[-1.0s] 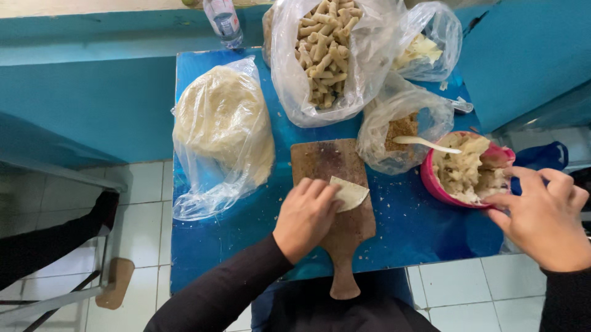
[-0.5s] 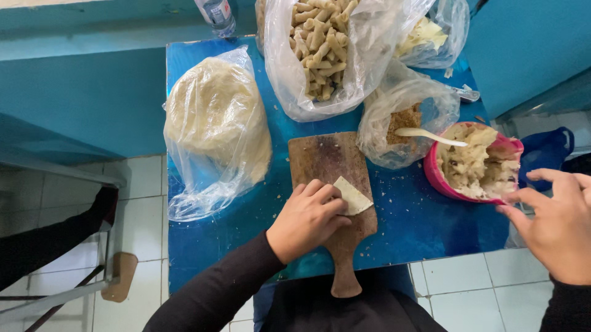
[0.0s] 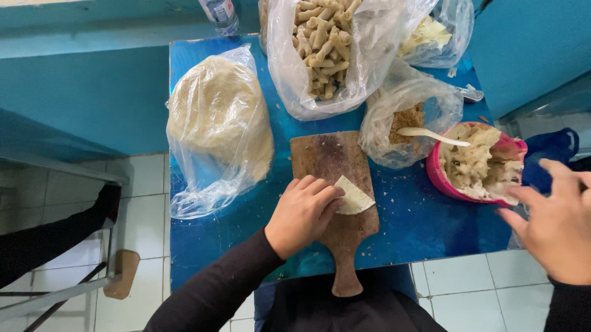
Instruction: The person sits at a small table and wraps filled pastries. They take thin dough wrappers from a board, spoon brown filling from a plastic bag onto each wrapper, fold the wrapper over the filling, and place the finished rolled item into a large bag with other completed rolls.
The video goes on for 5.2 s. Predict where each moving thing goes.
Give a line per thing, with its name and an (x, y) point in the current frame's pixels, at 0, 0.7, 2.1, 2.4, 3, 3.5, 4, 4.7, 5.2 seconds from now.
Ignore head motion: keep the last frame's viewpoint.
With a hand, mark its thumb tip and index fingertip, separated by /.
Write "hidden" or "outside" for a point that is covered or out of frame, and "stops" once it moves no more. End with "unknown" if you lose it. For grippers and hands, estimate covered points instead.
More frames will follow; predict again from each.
left hand: (340, 203)/(339, 197) (327, 196)/(318, 189) (328, 198)/(320, 192) (328, 196)/(320, 192) (328, 195)/(318, 190) (328, 197)/(321, 193) (328, 195)/(322, 192) (329, 195)/(323, 192) (329, 199)/(321, 197)
right hand: (505, 210)/(516, 192) (419, 217)/(409, 189) (384, 203)/(349, 188) (384, 195)/(352, 178) (406, 195)/(379, 179) (483, 232)/(469, 195) (472, 222)/(447, 198) (384, 216)/(360, 195) (442, 158)/(438, 151)

